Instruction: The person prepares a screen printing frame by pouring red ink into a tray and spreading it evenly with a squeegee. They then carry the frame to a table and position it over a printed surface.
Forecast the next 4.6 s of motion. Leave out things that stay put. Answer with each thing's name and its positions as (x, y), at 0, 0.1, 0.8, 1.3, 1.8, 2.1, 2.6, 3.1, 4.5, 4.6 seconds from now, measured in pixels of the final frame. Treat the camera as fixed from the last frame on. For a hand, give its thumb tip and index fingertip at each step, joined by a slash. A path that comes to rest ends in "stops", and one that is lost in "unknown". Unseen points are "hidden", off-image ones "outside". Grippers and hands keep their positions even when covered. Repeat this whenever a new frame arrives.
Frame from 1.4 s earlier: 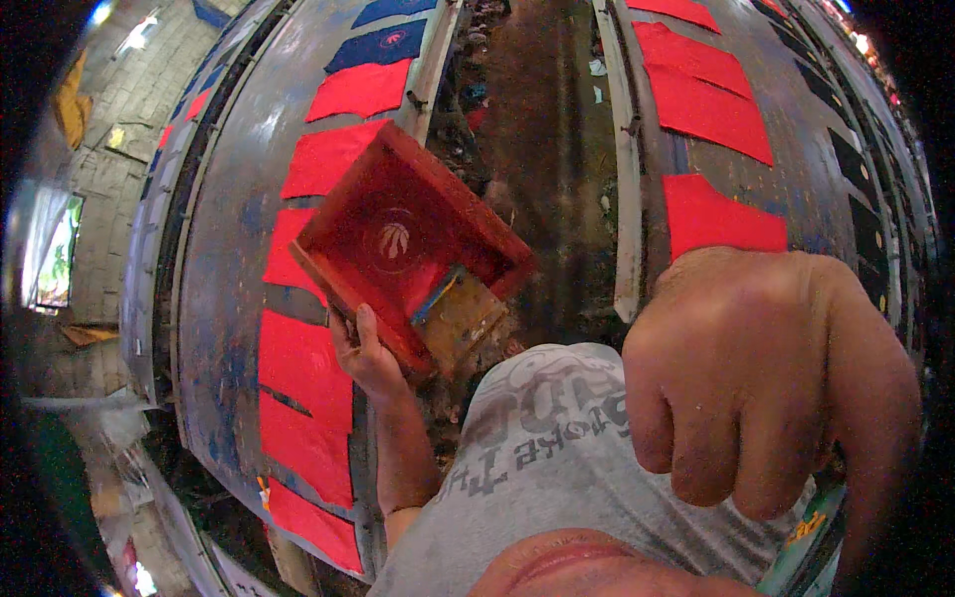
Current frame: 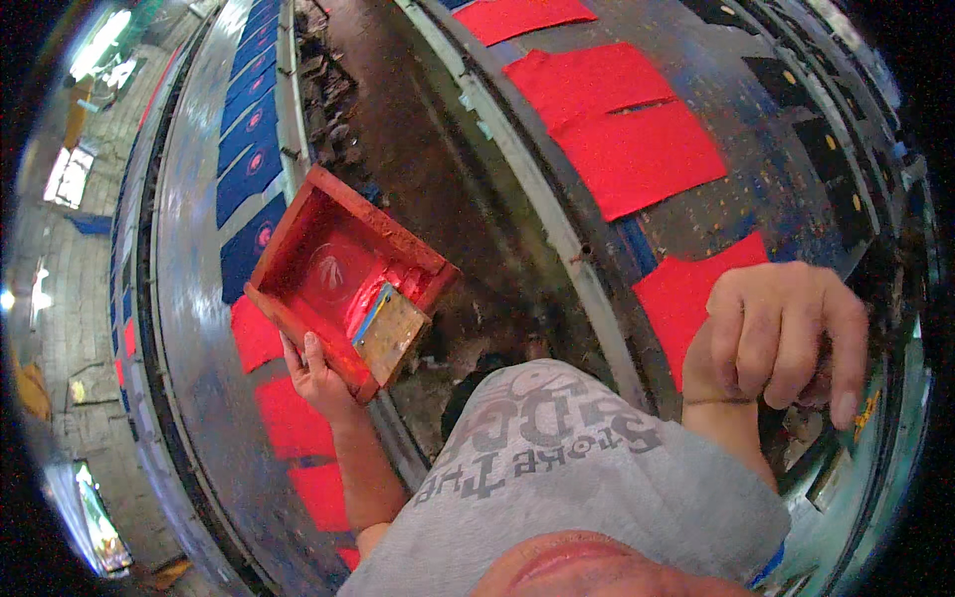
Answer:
red wooden screen printing frame: (349, 281) (354, 241) (304, 126) (317, 93) (402, 20) (438, 17) (492, 2) outside (466, 53) (466, 54)
wooden squeegee with blue blade: (389, 334) (391, 298) (328, 166) (333, 126) (393, 48) (405, 45) (448, 27) (448, 2) (422, 73) (422, 73)
left hand: (306, 335)/(287, 321) (311, 291)/(293, 277) (265, 164)/(253, 159) (279, 116)/(266, 115) (362, 33)/(355, 31) (399, 14)/(405, 3) (459, 6)/outside outside (436, 51)/(452, 31) (436, 51)/(452, 31)
right hand: (835, 418)/(828, 436) (827, 346)/(817, 341) (444, 130)/(437, 129) (443, 87)/(438, 74) (443, 37)/(452, 37) (449, 57)/(471, 58) (465, 47)/(497, 47) (464, 23)/(498, 22) (441, 92)/(457, 98) (441, 92)/(457, 99)

